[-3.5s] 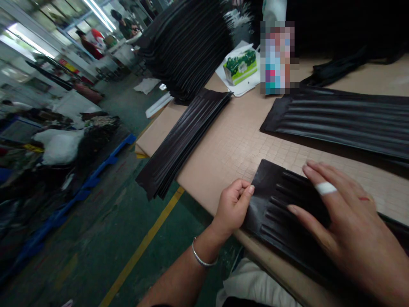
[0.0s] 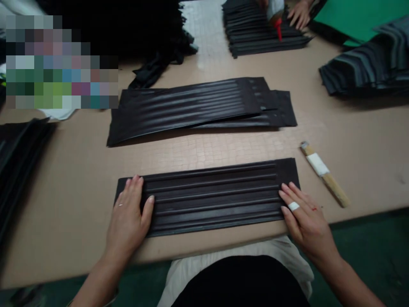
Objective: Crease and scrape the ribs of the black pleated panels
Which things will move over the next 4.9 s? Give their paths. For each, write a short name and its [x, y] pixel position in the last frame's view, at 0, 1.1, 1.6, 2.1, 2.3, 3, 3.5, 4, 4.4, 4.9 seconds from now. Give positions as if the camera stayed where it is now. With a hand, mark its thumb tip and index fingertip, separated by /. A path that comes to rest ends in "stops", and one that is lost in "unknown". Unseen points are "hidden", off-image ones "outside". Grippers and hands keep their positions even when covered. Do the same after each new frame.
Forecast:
black ribbed panel: [210, 198] [216, 199] outside outside outside stops
black ribbed panel: [190, 107] [190, 107] [190, 107] [211, 111] [205, 114] [233, 201] [234, 209] [234, 210] [235, 210] [222, 210]
left hand: [152, 199]/[143, 177] [203, 194]/[187, 192] outside outside outside [202, 213]/[203, 191] [206, 195]/[207, 180] [196, 198]/[197, 184] [164, 203]/[166, 189] [145, 205]/[147, 190]

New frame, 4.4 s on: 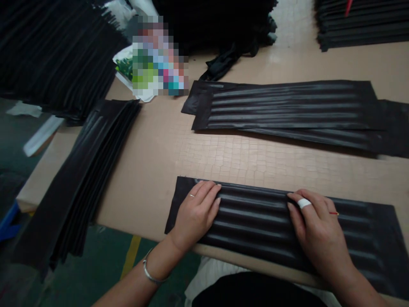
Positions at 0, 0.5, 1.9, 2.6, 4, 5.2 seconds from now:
black ribbed panel: [278, 229] [272, 224] [270, 225] [290, 244] [278, 228] [278, 225]
left hand: [217, 200]/[221, 187] [199, 196]/[204, 183] [196, 195]/[201, 181] [269, 240]/[273, 212] [300, 305]/[298, 294] [230, 200]/[235, 187]
right hand: [291, 206]/[290, 194] [360, 216]/[360, 206] [354, 213]/[351, 204] [292, 259]/[294, 221] [322, 194]/[323, 180] [280, 201]/[276, 191]

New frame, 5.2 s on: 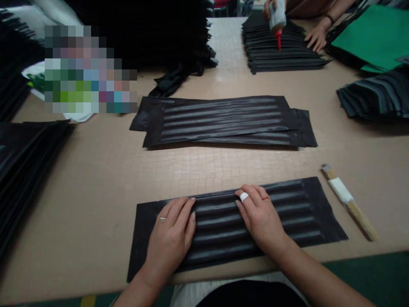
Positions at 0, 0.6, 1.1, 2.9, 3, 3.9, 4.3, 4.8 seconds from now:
black ribbed panel: [230, 227] [239, 226] [237, 231] [230, 211] [222, 212] [206, 215] [215, 211] [230, 213]
wooden scraper with white tape: [348, 200] [348, 200] hidden hidden [331, 182] [185, 175] [209, 166] [264, 176]
left hand: [192, 214]/[195, 200] [162, 220]/[165, 207] [143, 228]/[154, 215] [149, 209]/[148, 187] [150, 207]/[146, 185] [152, 203]/[147, 183] stops
right hand: [237, 202]/[233, 194] [294, 193]/[294, 185] [165, 219]/[160, 212] unknown

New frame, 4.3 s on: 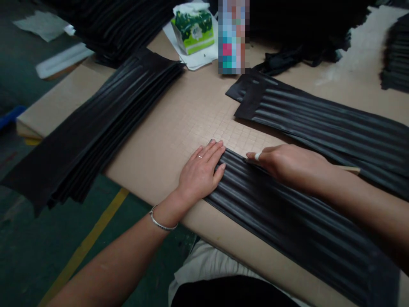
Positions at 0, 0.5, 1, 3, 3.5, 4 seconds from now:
black ribbed panel: [284, 209] [288, 219] [288, 218] [287, 223] [281, 216] [286, 214]
wooden scraper with white tape: [304, 165] [365, 212] outside [269, 164] [291, 196] [316, 230]
left hand: [224, 165]/[226, 148] [224, 165]/[227, 147] [225, 165]/[227, 147] [218, 158]/[224, 143] stops

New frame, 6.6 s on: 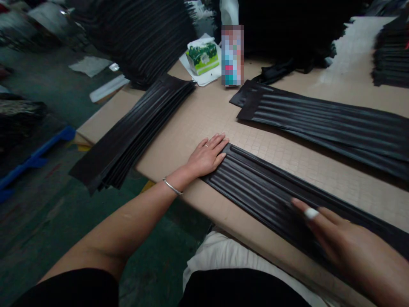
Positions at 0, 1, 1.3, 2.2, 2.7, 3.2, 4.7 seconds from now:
black ribbed panel: [288, 205] [284, 206] [279, 203] [287, 208] [286, 207] [285, 208] [301, 216]
wooden scraper with white tape: [342, 243] outside outside [314, 179] [272, 165] [273, 189] [319, 242]
left hand: [225, 155]/[229, 142] [224, 152]/[227, 139] [223, 152]/[227, 139] [222, 152]/[227, 141] [222, 152]/[227, 141] [227, 156]/[228, 140] [236, 161]/[236, 145]
right hand: [319, 228]/[293, 203] outside/[384, 258] [387, 243]/[356, 212] [262, 176]/[256, 178] [238, 166]/[234, 168] [239, 177]/[229, 170] [292, 223]/[267, 198]

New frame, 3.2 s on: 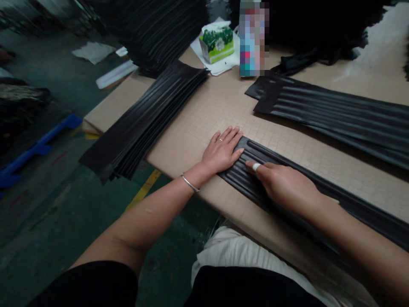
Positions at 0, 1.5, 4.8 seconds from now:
black ribbed panel: [304, 206] [322, 215] hidden
wooden scraper with white tape: [294, 186] [344, 244] outside
left hand: [242, 150]/[243, 133] [252, 156]/[252, 139] unknown
right hand: [256, 172]/[245, 164] [312, 222]/[285, 195] outside

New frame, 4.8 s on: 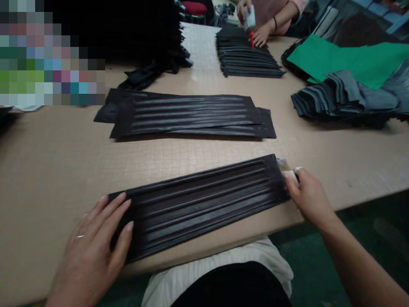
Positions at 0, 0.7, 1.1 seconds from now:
wooden scraper with white tape: [295, 181] [275, 186] [279, 160]
right hand: [284, 175]/[289, 182] [265, 172]/[268, 178] [273, 154]/[276, 157]

